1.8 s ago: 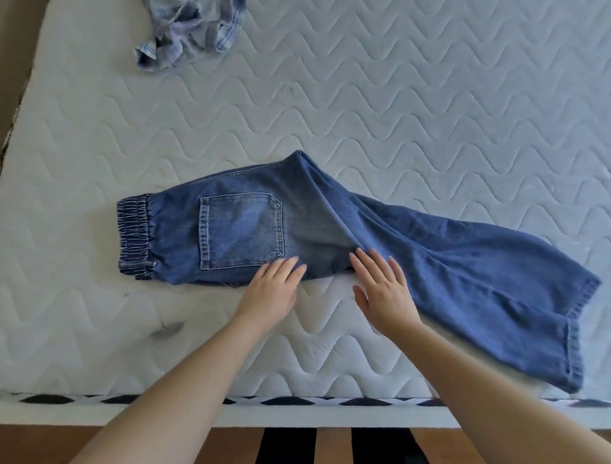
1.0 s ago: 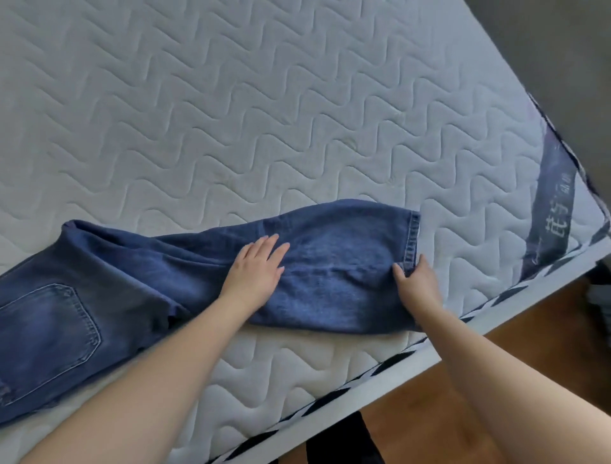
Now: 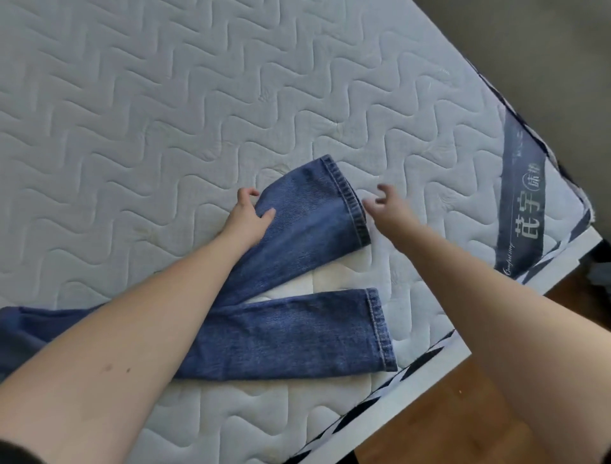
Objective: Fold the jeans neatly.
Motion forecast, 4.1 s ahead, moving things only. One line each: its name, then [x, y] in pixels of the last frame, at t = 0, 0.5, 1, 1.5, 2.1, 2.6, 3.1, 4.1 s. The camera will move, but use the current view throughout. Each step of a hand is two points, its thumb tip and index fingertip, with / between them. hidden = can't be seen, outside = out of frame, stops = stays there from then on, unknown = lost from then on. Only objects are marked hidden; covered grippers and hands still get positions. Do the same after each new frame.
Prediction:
blue jeans: [215, 320] [139, 332] [125, 343] [135, 340] [124, 347] [36, 383] [66, 351] [112, 339]
left hand: [274, 210]/[257, 198] [251, 301]/[239, 267] [265, 281]/[270, 238] [258, 308]/[268, 275] [227, 404]/[216, 327] [142, 348]/[141, 329] outside [256, 318]/[271, 282]
right hand: [362, 198]/[376, 187] [345, 226]/[346, 228] [368, 210]/[360, 208] [381, 257]/[376, 249] [328, 354]/[334, 358] [35, 339]/[25, 329] outside [323, 307]/[328, 277]

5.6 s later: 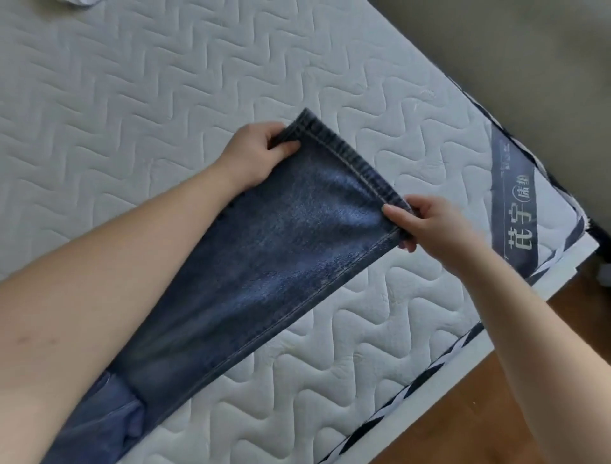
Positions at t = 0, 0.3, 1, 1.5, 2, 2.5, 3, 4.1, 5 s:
blue jeans: [191, 330] [213, 327] [190, 339] [220, 340] [245, 323] [271, 310] [139, 352] [160, 356] [183, 356]
left hand: [297, 145]/[297, 149] [300, 156]/[301, 155] [246, 221]/[239, 214] [272, 212]/[263, 213] [317, 184]/[312, 180] [306, 172]/[303, 160] [199, 320]/[199, 319] [173, 410]/[175, 401] [175, 331]/[148, 303]
right hand: [384, 206]/[393, 226] [369, 206]/[373, 216] [358, 217]/[360, 221] [387, 222]/[392, 233] [380, 228]/[392, 224] [385, 230]/[392, 226] [383, 230]/[401, 222] [236, 342]/[241, 344] [262, 268]/[273, 231]

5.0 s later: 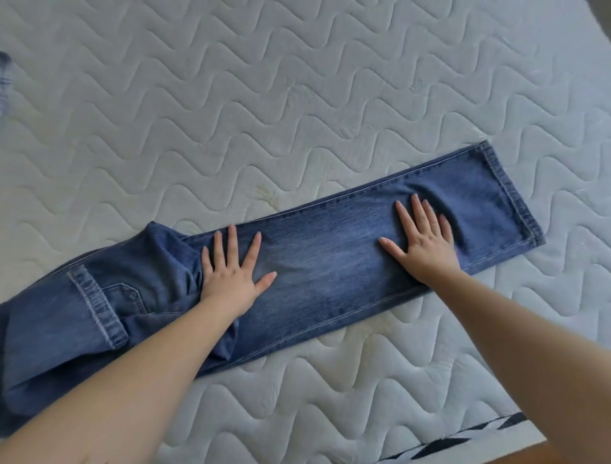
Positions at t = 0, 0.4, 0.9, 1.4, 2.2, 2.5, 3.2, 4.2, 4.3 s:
blue jeans: [263, 297] [265, 295] [252, 291] [252, 291] [207, 314] [168, 361] [230, 371] [290, 335] [330, 308]
left hand: [274, 269]/[253, 231] [274, 268]/[251, 231] [263, 278]/[251, 237] [73, 372]/[45, 335] outside outside unknown
right hand: [383, 237]/[401, 202] [447, 219]/[478, 194] [368, 253]/[386, 218] [133, 353]/[133, 307] [39, 441]/outside unknown

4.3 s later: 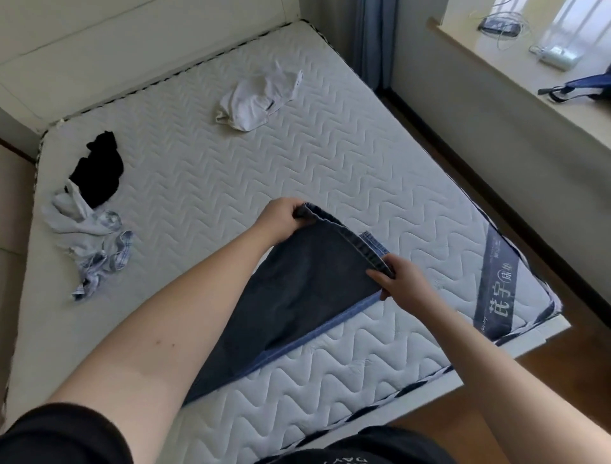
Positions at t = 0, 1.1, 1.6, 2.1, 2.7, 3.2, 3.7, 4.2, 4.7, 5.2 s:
blue jeans: [263, 320] [313, 315] [312, 318] [338, 320] [315, 328] [272, 331] [272, 333] [270, 333] [276, 329] [280, 328]
left hand: [317, 220]/[313, 220] [361, 233]/[359, 232] [373, 243]/[367, 245] [391, 248]/[384, 244] [372, 247]/[372, 234] [286, 287]/[283, 281] [271, 287]/[269, 289] [271, 288]/[266, 290] [227, 312]/[223, 305] [217, 310]/[211, 307]
right hand: [370, 271]/[379, 276] [397, 274]/[401, 274] [398, 283]/[402, 281] [414, 290]/[426, 289] [412, 289]/[425, 290] [336, 328]/[335, 338] [332, 324]/[330, 333] [337, 329]/[339, 337] [295, 342]/[298, 352] [265, 319]/[265, 328]

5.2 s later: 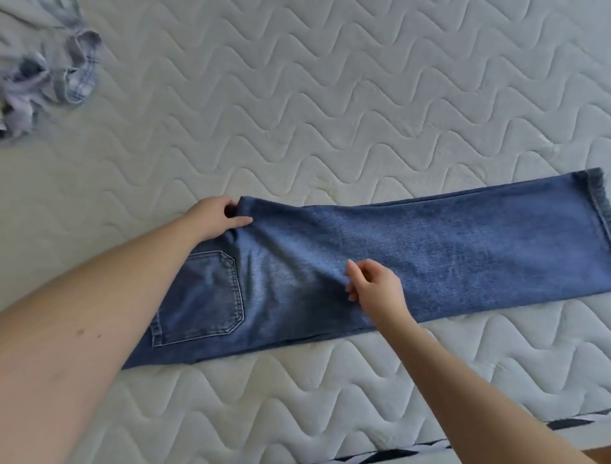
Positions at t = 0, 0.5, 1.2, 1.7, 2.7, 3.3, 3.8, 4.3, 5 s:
blue jeans: [334, 268] [330, 272] [320, 274] [316, 275] [321, 273] [333, 274] [324, 279] stops
left hand: [251, 221]/[239, 214] [247, 232]/[240, 220] [242, 231]/[236, 223] [238, 238]/[229, 220] [233, 224]/[229, 201] [214, 268]/[245, 239] [260, 288]/[258, 252] [270, 260]/[258, 242] [233, 247]/[239, 244]
right hand: [348, 262]/[346, 279] [285, 225]/[289, 217] [268, 231]/[271, 228] [232, 212]/[242, 222] [260, 209]/[258, 203] [282, 275]/[266, 247] [322, 267]/[322, 239] [310, 237]/[304, 228] [315, 234]/[319, 238]

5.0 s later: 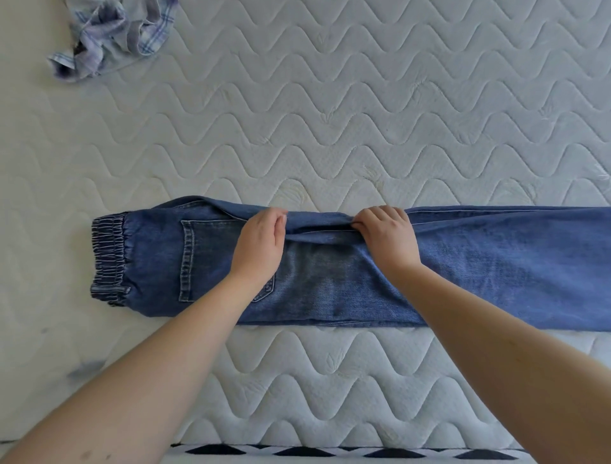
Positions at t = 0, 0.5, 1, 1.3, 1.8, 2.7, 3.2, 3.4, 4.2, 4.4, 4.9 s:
blue jeans: [363, 270] [361, 270] [355, 266] [356, 267] [363, 266] [355, 267] [353, 267] stops
left hand: [280, 217]/[284, 216] [303, 264]/[299, 230] [301, 229]/[308, 204] [294, 243]/[311, 213] [317, 253]/[311, 221] [315, 256]/[306, 224] [308, 239]/[306, 206] [290, 240]/[273, 208] [204, 232]/[221, 211] [213, 244]/[218, 214] [225, 251]/[235, 222]
right hand: [359, 220]/[362, 224] [349, 248]/[356, 218] [380, 242]/[379, 210] [413, 209]/[422, 178] [336, 246]/[337, 218] [339, 256]/[340, 225] [368, 225]/[378, 196] [379, 223]/[392, 195] [304, 245]/[283, 216] [284, 254]/[284, 222] [348, 240]/[360, 209]

